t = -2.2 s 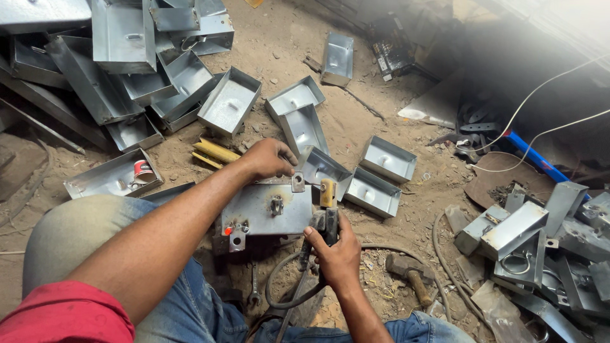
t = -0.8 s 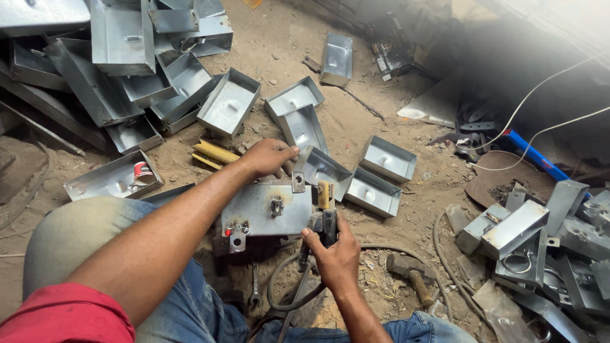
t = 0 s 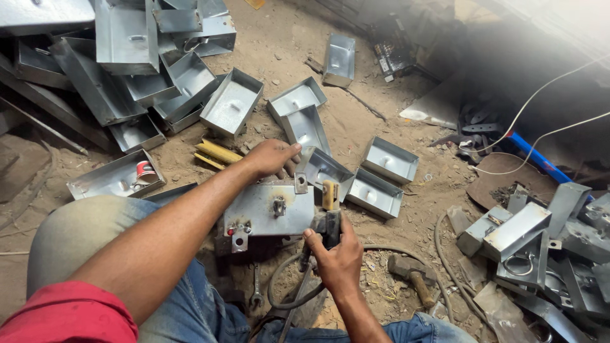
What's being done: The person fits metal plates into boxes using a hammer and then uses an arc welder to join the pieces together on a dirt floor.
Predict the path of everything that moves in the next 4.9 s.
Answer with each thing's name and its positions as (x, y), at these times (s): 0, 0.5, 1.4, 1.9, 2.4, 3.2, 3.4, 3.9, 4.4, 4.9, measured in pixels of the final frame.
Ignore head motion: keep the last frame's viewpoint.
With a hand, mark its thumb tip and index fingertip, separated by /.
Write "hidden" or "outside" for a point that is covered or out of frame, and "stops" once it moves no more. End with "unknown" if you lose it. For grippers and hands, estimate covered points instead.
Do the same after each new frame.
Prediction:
black and yellow welding electrode holder: (332, 217) (335, 216) (328, 219) (333, 217) (339, 214) (333, 215) (326, 217) (316, 219) stops
left hand: (299, 148)/(296, 163) (299, 148)/(295, 164) (303, 148)/(297, 162) (302, 147)/(296, 160) (297, 176)/(296, 173) (298, 181)/(295, 174) (294, 155)/(291, 148) (271, 108)/(269, 105) (270, 103)/(263, 94) (271, 102)/(263, 94)
right hand: (307, 232)/(322, 219) (311, 229)/(325, 222) (306, 231)/(321, 218) (314, 228)/(328, 218) (314, 227)/(329, 218) (310, 231)/(325, 220) (302, 240)/(328, 212) (308, 241)/(328, 209) (305, 241)/(326, 207) (307, 241)/(326, 212)

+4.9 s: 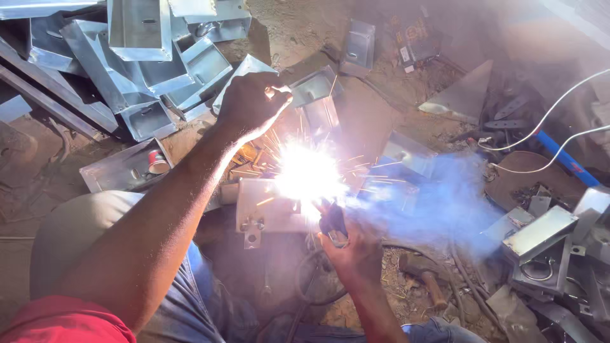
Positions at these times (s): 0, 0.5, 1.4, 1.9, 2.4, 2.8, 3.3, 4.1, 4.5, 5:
black and yellow welding electrode holder: (333, 217) (343, 211) (336, 209) (337, 210) (345, 216) (344, 219) (344, 221) (354, 217) (359, 216) (354, 218)
right hand: (322, 236)/(342, 209) (330, 232)/(351, 202) (324, 234)/(344, 202) (325, 233)/(346, 201) (335, 239)/(357, 209) (333, 243)/(352, 210) (330, 242)/(353, 211) (334, 240)/(356, 212) (345, 234)/(364, 211) (338, 237)/(362, 214)

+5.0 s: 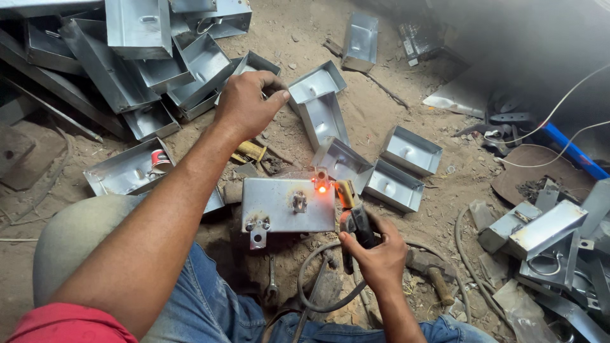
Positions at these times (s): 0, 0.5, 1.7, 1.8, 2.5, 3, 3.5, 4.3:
black and yellow welding electrode holder: (357, 216) (349, 217) (369, 210) (367, 212) (354, 212) (354, 215) (356, 215) (361, 218)
right hand: (342, 237)/(365, 212) (335, 244)/(356, 213) (351, 231)/(377, 207) (349, 232)/(376, 207) (344, 227)/(359, 210) (340, 230)/(360, 209) (342, 231)/(357, 210) (364, 227)/(363, 211)

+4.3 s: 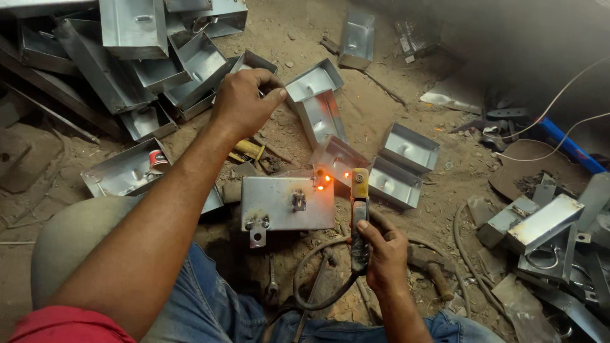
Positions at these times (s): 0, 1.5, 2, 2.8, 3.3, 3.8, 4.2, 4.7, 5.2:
black and yellow welding electrode holder: (359, 215) (339, 224) (338, 225) (336, 225) (354, 232) (390, 239) (389, 250) (382, 232) (369, 234)
left hand: (285, 92)/(280, 88) (283, 91)/(280, 87) (281, 91)/(278, 88) (279, 92)/(276, 89) (279, 89)/(276, 84) (279, 88)/(274, 83) (275, 87)/(271, 80) (272, 85)/(270, 79) (270, 87)/(267, 80)
right hand: (362, 224)/(362, 208) (329, 249)/(347, 218) (328, 251)/(347, 220) (326, 252)/(345, 215) (341, 249)/(359, 226) (401, 231)/(391, 227) (386, 244)/(383, 246) (372, 244)/(385, 247) (367, 245)/(382, 239)

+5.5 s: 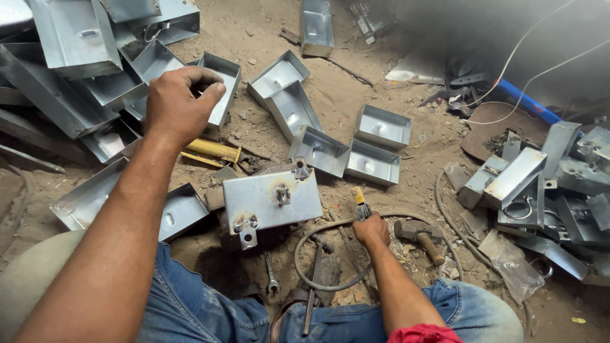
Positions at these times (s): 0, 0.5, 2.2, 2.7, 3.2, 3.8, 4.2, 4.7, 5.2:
black and yellow welding electrode holder: (363, 212) (375, 186) hidden hidden hidden (386, 194) (389, 190) (383, 180) (379, 183)
left hand: (221, 87)/(217, 80) (218, 83)/(211, 74) outside outside outside outside outside outside outside
right hand: (355, 223)/(370, 219) (367, 207)/(374, 191) unknown

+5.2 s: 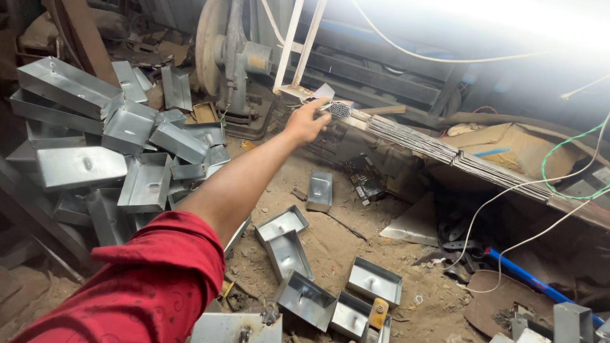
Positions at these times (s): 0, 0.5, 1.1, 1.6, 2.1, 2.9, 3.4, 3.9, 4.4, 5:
black and yellow welding electrode holder: (374, 329) (384, 333) outside outside outside outside outside outside outside outside
long thin welding rod: (323, 110) (272, 127) outside (194, 319) (187, 318) (169, 332) (229, 314) (368, 275) (344, 290) (342, 329)
left hand: (329, 117)/(329, 100) (291, 136)/(293, 130) (190, 333)/(228, 315) (242, 327)/(242, 315) (238, 338)/(231, 327) outside (234, 335)/(235, 316) (188, 282)/(185, 259) (185, 273)/(183, 261) (180, 272)/(180, 258)
right hand: (356, 320)/(362, 322) (375, 331)/(371, 332) outside outside outside outside outside outside outside outside

